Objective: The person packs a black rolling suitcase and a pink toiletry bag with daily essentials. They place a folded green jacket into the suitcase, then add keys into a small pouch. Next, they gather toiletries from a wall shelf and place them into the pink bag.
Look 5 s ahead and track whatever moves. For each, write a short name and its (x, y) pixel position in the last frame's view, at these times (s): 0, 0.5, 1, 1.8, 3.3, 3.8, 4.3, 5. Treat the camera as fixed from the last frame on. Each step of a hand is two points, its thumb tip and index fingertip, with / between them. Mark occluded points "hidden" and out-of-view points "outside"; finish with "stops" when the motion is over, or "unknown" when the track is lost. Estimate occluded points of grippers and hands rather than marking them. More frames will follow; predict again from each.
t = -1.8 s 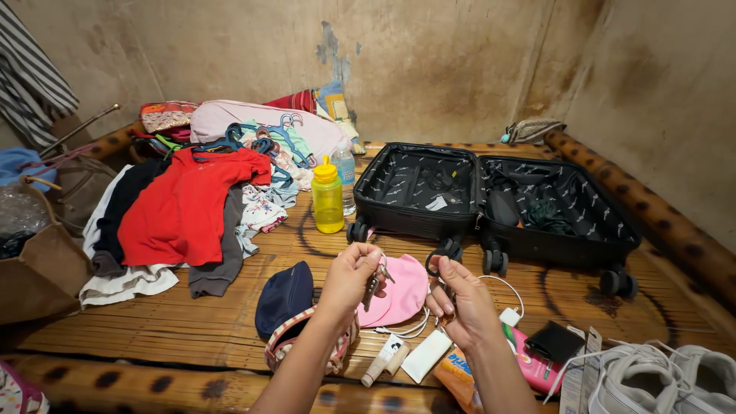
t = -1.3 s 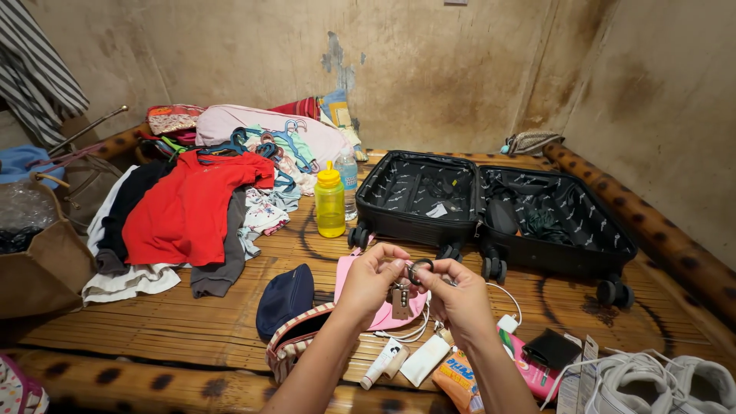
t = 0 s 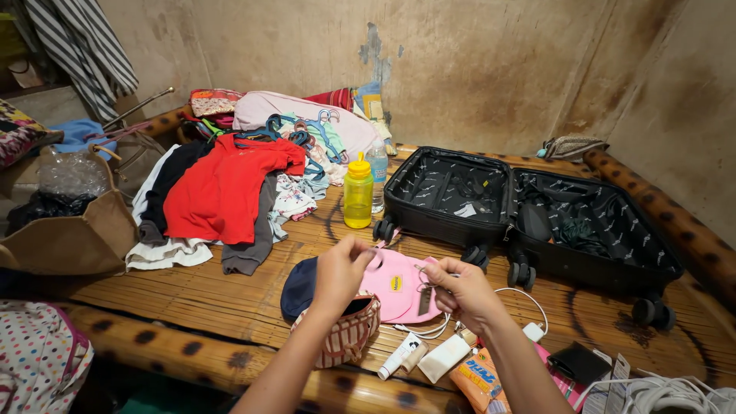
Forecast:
combination padlock with keys: (424, 297) (442, 292) (435, 296) (419, 313) (422, 272) (436, 265) (447, 261) (434, 271)
bunch of silver keys: hidden hidden hidden (463, 289) (454, 296) (466, 315) hidden hidden
red and white striped pouch: (345, 332) (347, 327) (324, 319) stops
left hand: (369, 255)/(363, 254) (331, 312)/(333, 310) (441, 289)/(451, 293) (409, 295)/(429, 280) (433, 242)/(430, 248) (419, 253)/(435, 222) (415, 257)/(423, 241) (415, 252)/(422, 258)
right hand: (431, 266)/(432, 279) (454, 260)/(455, 273) (447, 264)/(441, 274) (477, 280)/(456, 250) (465, 262)/(432, 266) (457, 267)/(437, 262) (468, 263)/(465, 255) (454, 285)/(458, 267)

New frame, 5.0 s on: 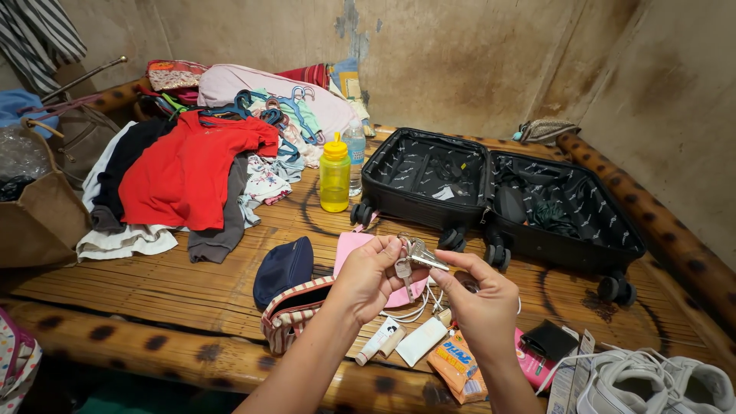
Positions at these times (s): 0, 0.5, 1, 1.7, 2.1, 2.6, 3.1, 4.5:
combination padlock with keys: (414, 258) (407, 280) (405, 280) (435, 288) (440, 277) (400, 272) (400, 331) (299, 345)
bunch of silver keys: hidden hidden hidden (451, 281) (453, 280) (432, 263) (404, 336) (310, 351)
red and white striped pouch: (294, 314) (294, 314) (294, 314) (294, 314) (294, 314) (294, 314) (294, 314) (317, 298)
left hand: (395, 238)/(402, 244) (399, 241)/(403, 247) (396, 240)/(403, 245) (457, 292)/(441, 289) (450, 267)/(446, 272) (415, 231)/(422, 244) (380, 300)/(409, 297) (301, 309)/(308, 310)
right hand: (435, 272)/(439, 253) (448, 272)/(450, 261) (488, 257)/(489, 246) (484, 254)/(450, 250) (472, 253)/(428, 247) (441, 277)/(433, 270) (408, 329)/(404, 322) (336, 385)/(323, 362)

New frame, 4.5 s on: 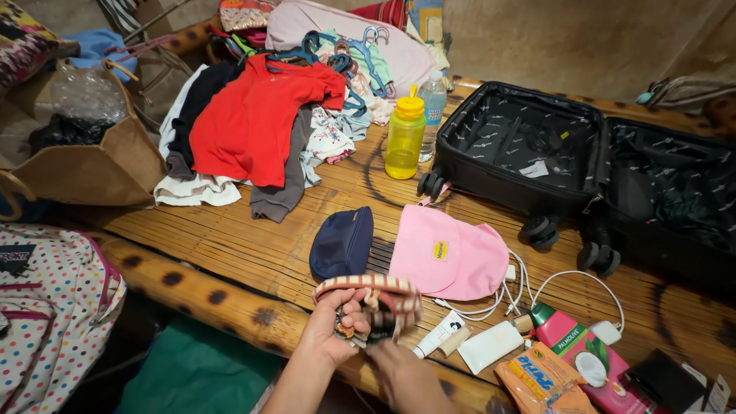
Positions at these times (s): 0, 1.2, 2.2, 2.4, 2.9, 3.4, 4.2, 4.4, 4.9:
red and white striped pouch: (374, 301) (376, 303) (380, 309) (377, 305) (376, 295) (377, 295) (376, 295) (388, 311) (408, 292)
left hand: (353, 290)/(360, 293) (369, 275)/(373, 290) (385, 276)/(377, 275) (386, 270)/(372, 269) (381, 287)/(375, 282) (382, 287)/(379, 286) (388, 322)/(390, 312) (378, 282)/(365, 243) (368, 273)/(379, 265)
right hand: (383, 374)/(371, 348) (382, 362)/(379, 353) (383, 317)/(386, 320) (378, 317)/(383, 312) (385, 294)/(390, 300) (392, 288)/(387, 289) (389, 290)/(384, 302) (383, 316)/(382, 329) (411, 318)/(423, 295)

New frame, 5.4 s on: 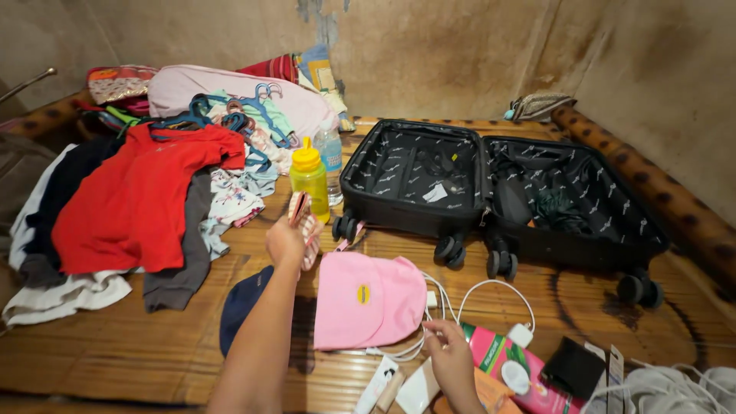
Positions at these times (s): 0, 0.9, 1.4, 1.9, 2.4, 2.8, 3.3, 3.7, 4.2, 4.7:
pink toiletry bag: (369, 300) (381, 287) (390, 290) (327, 259) (447, 336) (447, 291) (279, 317) (299, 287) (390, 170) outside
left hand: (293, 223)/(295, 216) (340, 287)/(343, 297) (317, 272)/(331, 263) (244, 230)/(270, 201) (383, 232)/(402, 242) (348, 220)/(375, 213) (202, 271)/(220, 249) (228, 268)/(246, 254) (313, 183)/(335, 186) outside
right hand: (426, 332)/(424, 322) (412, 318)/(412, 305) (445, 327)/(443, 333) (407, 342)/(418, 329) (405, 372)/(384, 333) (407, 310)/(405, 278) (352, 349)/(361, 343) (392, 315)/(383, 316) (518, 292)/(522, 287) unknown

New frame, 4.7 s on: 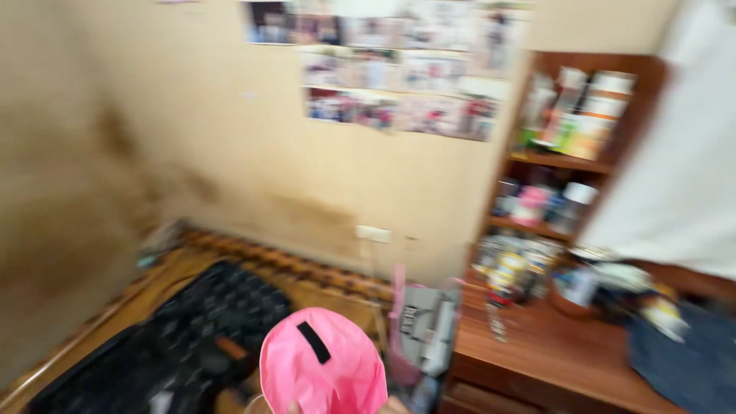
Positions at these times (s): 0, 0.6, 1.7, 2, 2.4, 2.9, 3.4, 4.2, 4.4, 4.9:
pink toiletry bag: (323, 366) (441, 315) (671, 331) (689, 326) (693, 321) (689, 315) (685, 309) (685, 282) (691, 283) (688, 287)
pink Pond's sachet: hidden (611, 130) (611, 130) (611, 130) (611, 130) (625, 121) (647, 132) (614, 176) (617, 177) (612, 185)
left hand: (293, 377)/(301, 368) (396, 326)/(400, 330) (562, 261)/(561, 258) (565, 227)/(564, 224) (626, 157)/(616, 138) (626, 154)/(615, 139) (621, 146)/(631, 137) (594, 165)/(626, 175) (604, 170)/(639, 178) (598, 175)/(627, 181)
right hand: (383, 406)/(384, 403) (491, 338)/(494, 329) (698, 371)/outside (718, 368)/outside (721, 367)/outside (721, 367)/outside (716, 355)/outside (720, 319)/outside (721, 323)/outside (724, 325)/outside

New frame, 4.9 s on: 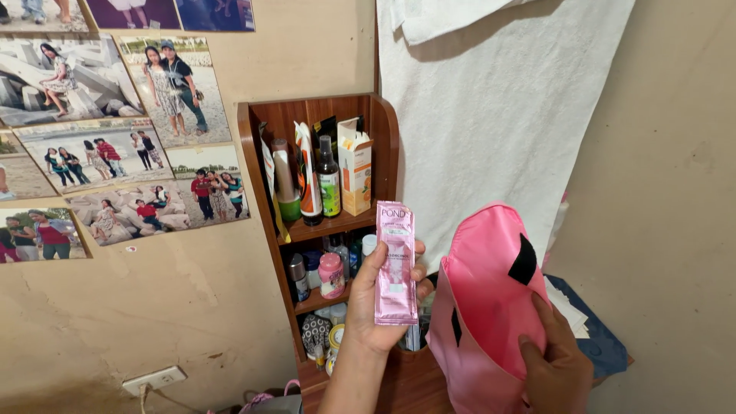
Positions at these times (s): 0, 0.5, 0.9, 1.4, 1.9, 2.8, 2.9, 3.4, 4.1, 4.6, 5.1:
pink toiletry bag: (488, 310) (478, 327) (468, 335) (460, 361) (462, 375) (456, 362) (455, 360) (451, 331) (452, 330) (455, 334) (444, 333)
pink Pond's sachet: (396, 263) (352, 281) (311, 310) (325, 355) (336, 361) (391, 334) (410, 327) (411, 314) (367, 308) (431, 304) hidden
left hand: (378, 243)/(406, 241) (341, 265)/(355, 254) (303, 296)/(315, 283) (338, 337)/(346, 331) (351, 343)/(361, 340) (419, 337)/(407, 327) (433, 345)/(413, 321) (429, 330)/(422, 298) (387, 314)/(379, 293) (434, 313)/(438, 302) (442, 353)/(446, 344)
right hand: (524, 339)/(537, 298) (514, 351)/(524, 309) (503, 357)/(508, 315) (491, 394)/(504, 349) outside/(508, 370) (488, 391)/(498, 347) (484, 389)/(493, 344) (506, 353)/(518, 328) (506, 330)/(500, 292) (489, 330)/(485, 293) (477, 319)/(467, 285)

